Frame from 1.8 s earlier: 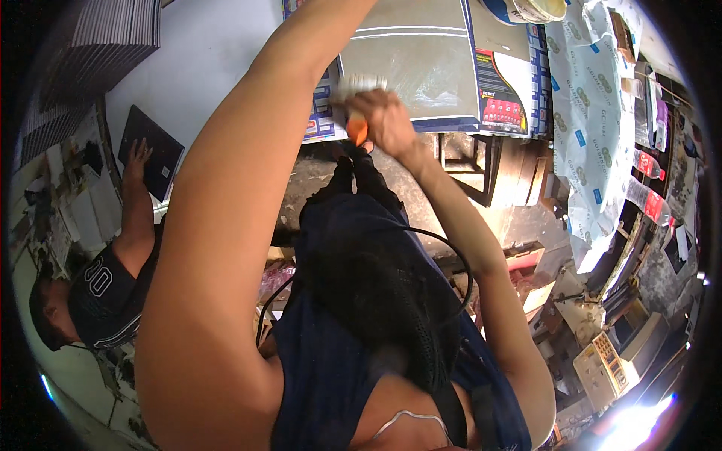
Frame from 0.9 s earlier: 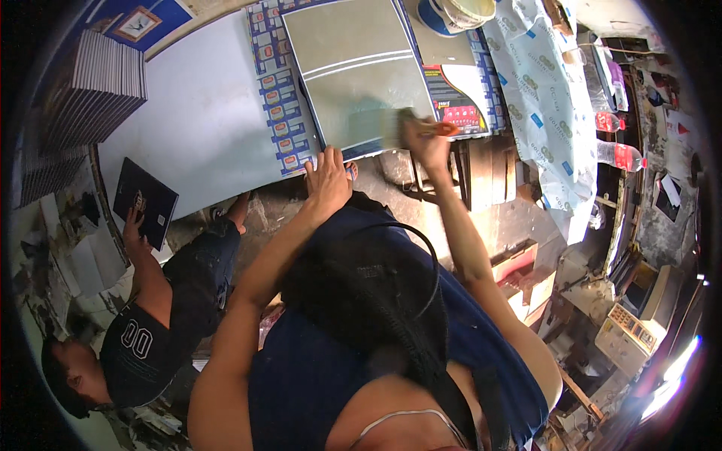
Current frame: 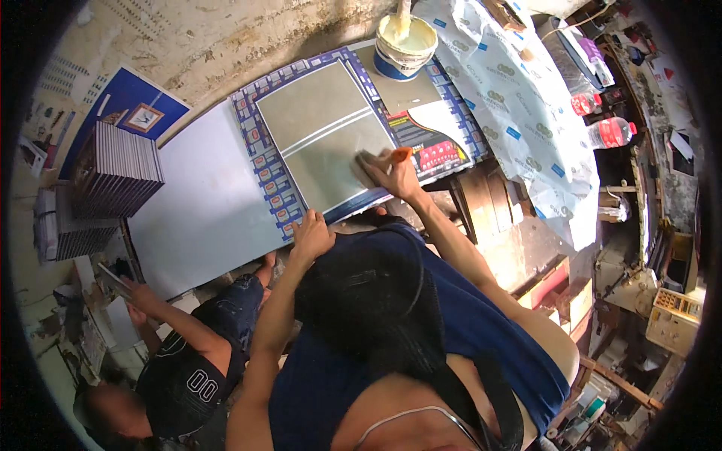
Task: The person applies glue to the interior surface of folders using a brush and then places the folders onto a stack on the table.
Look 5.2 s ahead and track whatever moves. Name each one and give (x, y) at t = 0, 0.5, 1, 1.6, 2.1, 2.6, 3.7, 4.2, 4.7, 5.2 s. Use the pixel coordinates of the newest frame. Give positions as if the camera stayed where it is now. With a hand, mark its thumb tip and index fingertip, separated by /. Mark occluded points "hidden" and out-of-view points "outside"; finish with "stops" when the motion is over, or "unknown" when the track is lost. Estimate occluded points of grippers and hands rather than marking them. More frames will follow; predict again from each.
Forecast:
glue brush with orange handle: (380, 165) (316, 169) (394, 154) (346, 86) (308, 84) (242, 88) (306, 136) (371, 93) (407, 133) (500, 218)
left hand: (332, 228)/(317, 211) (334, 230)/(315, 217) (335, 231)/(314, 219) (367, 198)/(352, 183) (369, 199)/(355, 183) (368, 197)/(356, 183) (355, 191)/(319, 183) (351, 195)/(317, 187) (352, 193)/(315, 185) (317, 165)/(299, 167)
right hand: (387, 154)/(398, 150) (317, 168)/(323, 164) (390, 150)/(395, 147) (342, 85)/(340, 78) (303, 79)/(299, 71) (251, 97)/(248, 85) (312, 136)/(303, 137) (367, 102)/(367, 96) (391, 130)/(401, 129) (495, 208)/(500, 210)

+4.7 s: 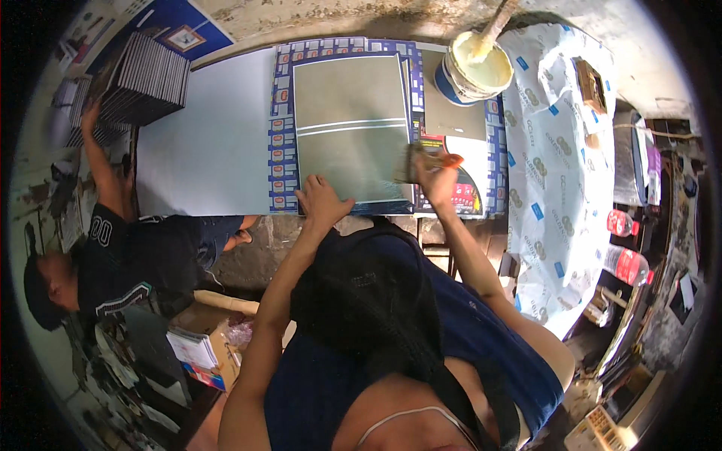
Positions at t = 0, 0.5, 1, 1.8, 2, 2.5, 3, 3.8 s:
glue brush with orange handle: (430, 162) (480, 284) (447, 297) (557, 173) (540, 72) (475, 48) (477, 50) (369, 55)
navy folder with grey board lining: (352, 126) (352, 126) (348, 124) (255, 144) (167, 152) stops
left hand: (350, 196)/(319, 173) (329, 153)/(312, 146) (307, 115)/(305, 121) (229, 144)/(216, 142) (242, 189)/(232, 185) (285, 134)/(287, 126) (284, 189)/(279, 186) (327, 202)/(313, 161)
right hand: (415, 153)/(425, 155) (479, 272)/(484, 276) (452, 291)/(456, 297) (573, 181)/(571, 171) (548, 70)/(546, 72) (476, 41)/(484, 46) (474, 32)/(479, 41) (354, 59)/(355, 48)

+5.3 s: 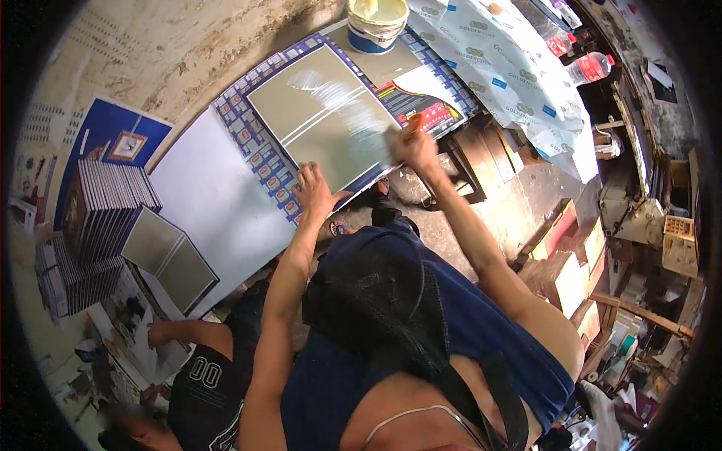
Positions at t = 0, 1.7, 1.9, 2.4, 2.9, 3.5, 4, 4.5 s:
glue brush with orange handle: (404, 134) (312, 23) (301, 64) (257, 83) (222, 94) (312, 129) (309, 109) (328, 91)
left hand: (350, 190)/(315, 158) (368, 198)/(340, 181) (370, 197)/(341, 184) (369, 200)/(342, 183) (372, 203)/(343, 183) (372, 202)/(342, 180) (370, 209)/(340, 185) (369, 210)/(339, 184)
right hand: (397, 129)/(410, 139) (311, 30)/(308, 27) (302, 62)/(298, 60) (254, 82)/(254, 74) (228, 103)/(230, 92) (309, 133)/(303, 128) (315, 111)/(303, 112) (334, 96)/(321, 92)

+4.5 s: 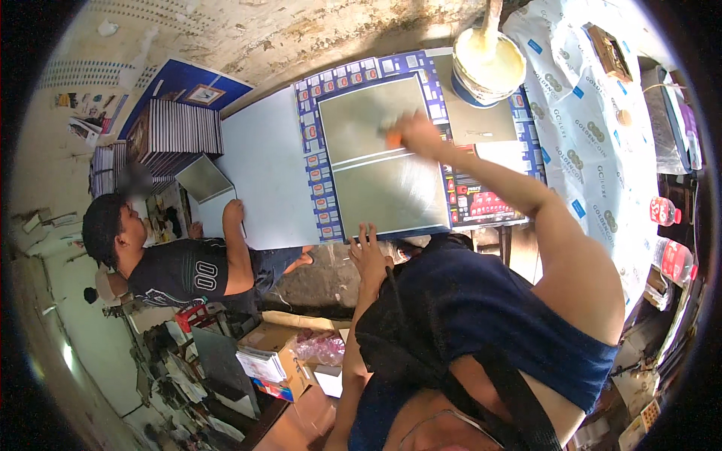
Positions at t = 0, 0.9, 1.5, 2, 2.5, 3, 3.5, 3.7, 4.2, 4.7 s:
glue brush with orange handle: (395, 134) (477, 180) (442, 212) (475, 214) (424, 106) (369, 78) (313, 68) (320, 111) (298, 141) (380, 184)
right hand: (399, 142)/(386, 134) (462, 178)/(470, 174) (430, 209)/(439, 206) (455, 208)/(462, 209) (418, 106)/(420, 96) (365, 76)/(364, 68) (319, 77)/(318, 71) (313, 109)/(311, 99) (305, 140)/(297, 137) (382, 177)/(377, 177)

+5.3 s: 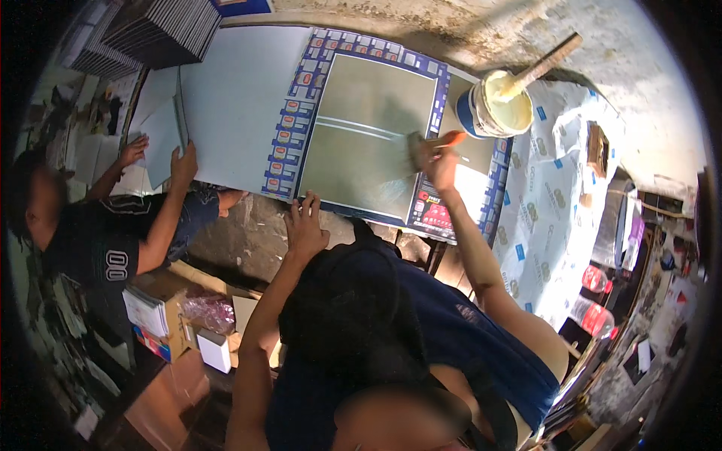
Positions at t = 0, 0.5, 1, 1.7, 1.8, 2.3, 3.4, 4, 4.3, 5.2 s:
glue brush with orange handle: (430, 148) (437, 216) (417, 214) (329, 127) (314, 166) (319, 203) (288, 213) (290, 185) (307, 156) (369, 210)
left hand: (321, 228)/(315, 193) (316, 221)/(322, 190) (376, 83)/(371, 71) unknown
right hand: (421, 146)/(424, 146) (436, 204)/(439, 211) (404, 209)/(413, 200) (328, 137)/(326, 124) (312, 171)/(309, 159) (319, 208)/(320, 194) (298, 212)/(292, 197) (298, 190)/(292, 175) (304, 163)/(302, 149) (365, 198)/(372, 207)

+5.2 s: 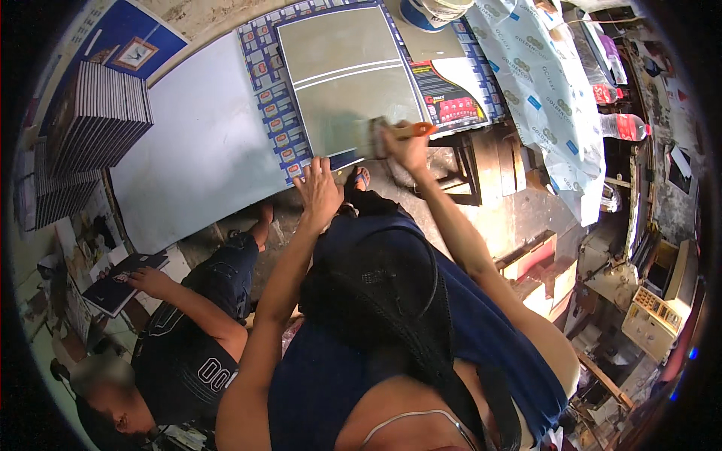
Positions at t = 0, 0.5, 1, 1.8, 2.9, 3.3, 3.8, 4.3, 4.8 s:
glue brush with orange handle: (397, 134) (427, 120) (468, 54) (318, 16) (412, 64) (463, 69) (411, 95) (507, 205) (537, 137)
navy folder with grey board lining: (347, 74) (347, 74) (347, 74) (347, 74) (347, 74) (345, 76) (348, 76) (293, 101) (253, 131)
left hand: (337, 181)/(327, 156) (340, 181)/(326, 154) (377, 127)/(366, 109) (403, 136)/(377, 117) (393, 136)/(374, 115) (292, 89)/(285, 95) (294, 92)/(293, 97) (241, 123)/(241, 121) (204, 160)/(197, 160)
right hand: (386, 125)/(397, 130) (424, 111)/(431, 113) (450, 48)/(453, 46) (315, 13)/(312, 7) (422, 69)/(416, 59) (466, 77)/(470, 65) (407, 90)/(413, 76) (512, 196)/(523, 196) (541, 129)/(538, 127)

